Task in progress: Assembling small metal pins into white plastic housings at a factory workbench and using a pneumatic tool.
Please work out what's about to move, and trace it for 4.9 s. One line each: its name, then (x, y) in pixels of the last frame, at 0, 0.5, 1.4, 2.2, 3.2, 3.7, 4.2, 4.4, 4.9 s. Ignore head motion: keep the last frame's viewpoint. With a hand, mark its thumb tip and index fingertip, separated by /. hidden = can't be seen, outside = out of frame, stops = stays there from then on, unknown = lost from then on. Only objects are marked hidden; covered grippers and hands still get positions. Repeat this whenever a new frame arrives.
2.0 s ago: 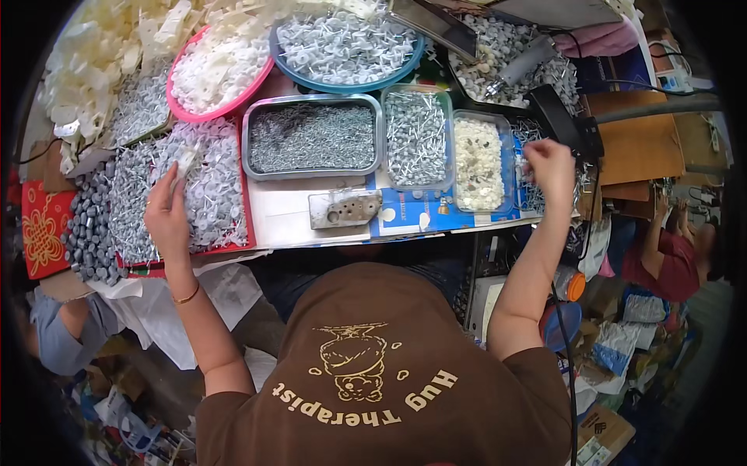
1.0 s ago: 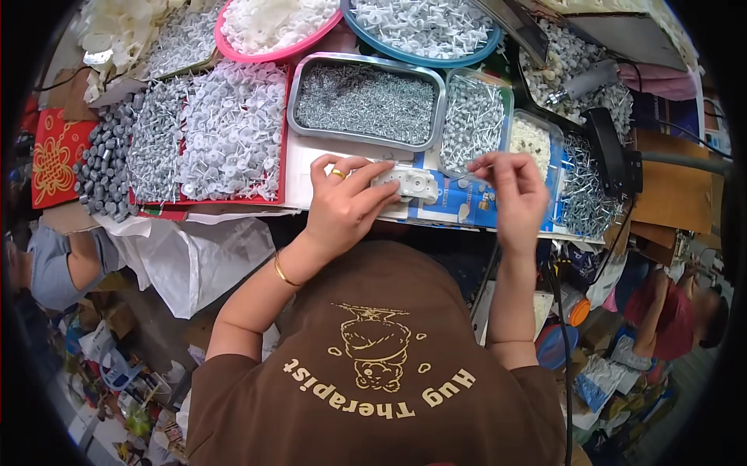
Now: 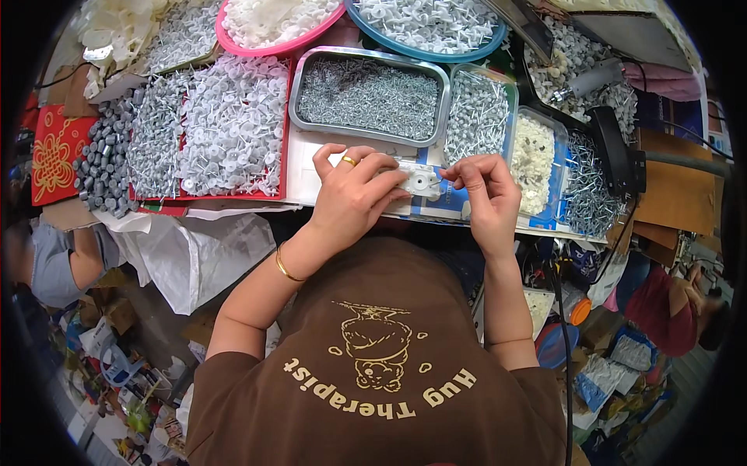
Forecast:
white plastic gearbox housing base: (414, 181) (412, 184) (396, 182) stops
thin metal axle rod: (441, 179) (427, 189) (403, 206) stops
white plastic gear on a shaft: hidden hidden (246, 108) (407, 167) (418, 183) hidden hidden hidden hidden
small white gear with metal pin: hidden hidden hidden hidden hidden hidden (454, 106) (388, 122) (386, 134)
small white plastic gear: hidden hidden hidden hidden hidden hidden (292, 32) (377, 130) (368, 141)
left hand: (403, 192)/(401, 180) (402, 196)/(406, 181) (247, 110)/(247, 103) (392, 178)/(393, 171) (406, 178)/(403, 176) (336, 87)/(336, 85) (310, 48)/(304, 37) (361, 128)/(369, 118) (351, 138)/(358, 137)
right hand: (463, 165)/(460, 173) (426, 194)/(433, 193) (522, 158)/(523, 161) (424, 180)/(426, 171) (434, 35)/(445, 34) (458, 57)/(466, 56) (462, 105)/(464, 100) (405, 119)/(404, 115) (390, 127)/(396, 122)

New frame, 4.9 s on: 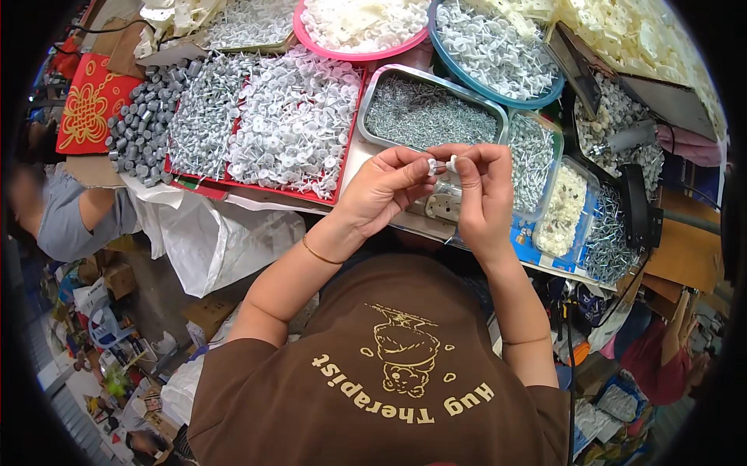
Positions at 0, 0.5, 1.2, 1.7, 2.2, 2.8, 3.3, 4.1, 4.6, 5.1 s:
small white gear with metal pin: (453, 164) (454, 204) hidden hidden hidden hidden hidden hidden hidden hidden
small white plastic gear: (432, 167) (451, 204) hidden hidden hidden hidden hidden hidden hidden hidden
small pale gray gear: hidden hidden hidden (236, 27) (390, 119) (430, 122) (426, 128) (438, 203) (443, 199) hidden
short metal pin: hidden hidden hidden hidden hidden (460, 112) (436, 129) (440, 203) hidden hidden
left hand: (417, 160)/(422, 160) (443, 199)/(443, 194) (410, 142)/(411, 136) (245, 33)/(233, 34) (385, 122)/(385, 114) (421, 122)/(421, 119) (413, 120)/(413, 123) (430, 225)/(431, 218) (431, 205)/(426, 198) (212, 123)/(210, 117)
right hand: (458, 158)/(463, 155) (411, 118)/(406, 110) (468, 128)/(472, 126) (464, 121)/(464, 112) (457, 120)/(464, 114) (464, 117)/(465, 112) (452, 133)/(452, 119) (456, 215)/(445, 191) (459, 211)/(455, 192) (508, 180)/(509, 167)

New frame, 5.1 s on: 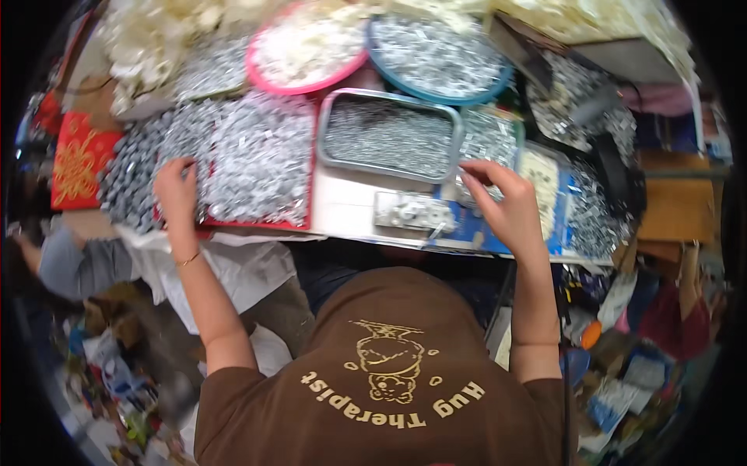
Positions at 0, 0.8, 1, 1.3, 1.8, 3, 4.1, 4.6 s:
white perforated housing cover: hidden hidden hidden hidden hidden hidden (493, 84) (560, 168)
metal pinion shaft: (191, 164) (214, 141) (256, 135) (324, 167) (343, 180) (411, 222) hidden hidden
small white pinion gear: hidden hidden hidden (543, 120) (551, 117) (418, 215) hidden hidden
dark gray metal flywheel: hidden hidden hidden hidden hidden hidden (132, 209) (220, 143)
left hand: (193, 165)/(191, 160) (207, 143)/(205, 139) (247, 145)/(250, 133) (315, 176)/(317, 163) (338, 191)/(340, 178) (401, 228)/(407, 226) (149, 201)/(138, 203) (227, 152)/(219, 137)
right hand: (472, 178)/(471, 165) (542, 122)/(539, 107) (545, 123)/(541, 109) (548, 125)/(543, 111) (549, 120)/(553, 110) (425, 218)/(430, 208) (510, 108)/(507, 78) (567, 164)/(562, 153)

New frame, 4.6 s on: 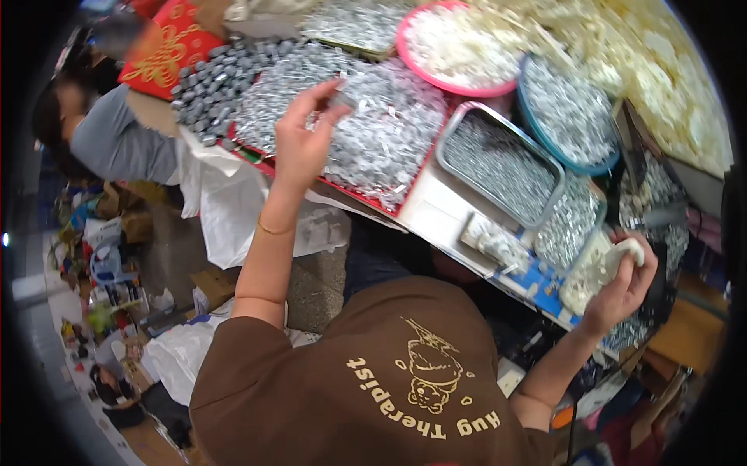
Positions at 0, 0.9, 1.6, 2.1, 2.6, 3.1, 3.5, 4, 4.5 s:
white perforated housing cover: (624, 254) (533, 257) (575, 276) (544, 261) (498, 245) stops
dark gray metal flywheel: (340, 97) (513, 251) (514, 253) (514, 253) hidden hidden hidden hidden hidden
left hand: (344, 109)/(341, 91) (510, 262)/(523, 236) (511, 267)/(527, 231) (490, 259)/(499, 226) (470, 242)/(469, 235) (482, 262)/(499, 224) (481, 257)/(500, 230) (472, 248)/(499, 229) (482, 256)/(496, 232)
right hand: (631, 253)/(631, 241) (520, 253)/(527, 249) (558, 263)/(566, 259) (537, 263)/(556, 248) (494, 255)/(510, 233) (506, 264)/(522, 238) (508, 266)/(521, 241) (502, 279)/(515, 261) (479, 281)/(497, 271)

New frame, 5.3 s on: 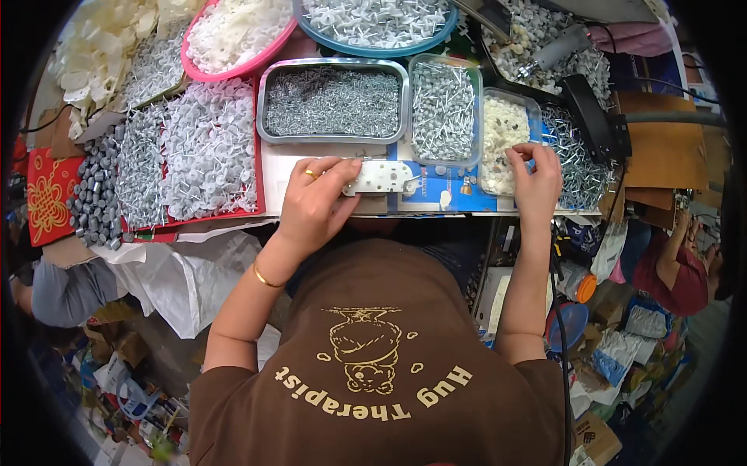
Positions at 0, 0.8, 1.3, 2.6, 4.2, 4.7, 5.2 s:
white perforated housing cover: (381, 177) (366, 178) stops
left hand: (352, 193)/(357, 163) (324, 117)/(316, 115) (314, 114)/(309, 113) (329, 125)/(325, 122) (385, 199)/(379, 191) (329, 122)/(322, 116) (328, 114)/(322, 115)
right hand: (512, 151)/(517, 148) (415, 191)/(416, 183) (417, 197)/(413, 189) (384, 158)/(394, 153) (394, 128)/(405, 128) (484, 90)/(486, 92) (543, 38)/(587, 37)

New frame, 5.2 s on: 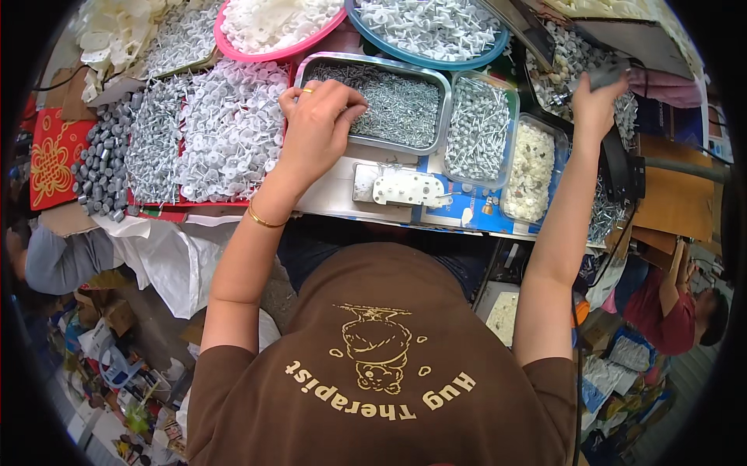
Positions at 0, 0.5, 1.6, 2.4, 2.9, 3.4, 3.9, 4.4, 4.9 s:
white perforated housing cover: (409, 189) (409, 189) (409, 189) hidden hidden (387, 192) (401, 204) hidden hidden
gray corded power screwdriver: (605, 77) (617, 165) (544, 192) (431, 172) (462, 187) (528, 207) (634, 107) (607, 78) (595, 80)
left hand: (365, 113)/(358, 113) (430, 204)/(427, 196) (427, 203)/(431, 176) (391, 203)/(383, 176) (389, 202)/(382, 177) (398, 205)/(391, 176) (375, 203)/(389, 171) (153, 243)/(154, 223) outside
right hand: (581, 71)/(622, 77) (608, 128)/(574, 108) (472, 166)/(466, 155) (341, 229)/(378, 185) (346, 215)/(379, 184) (435, 208)/(441, 182) (621, 68)/(613, 75) (599, 87)/(609, 84) (563, 190)/(566, 188)

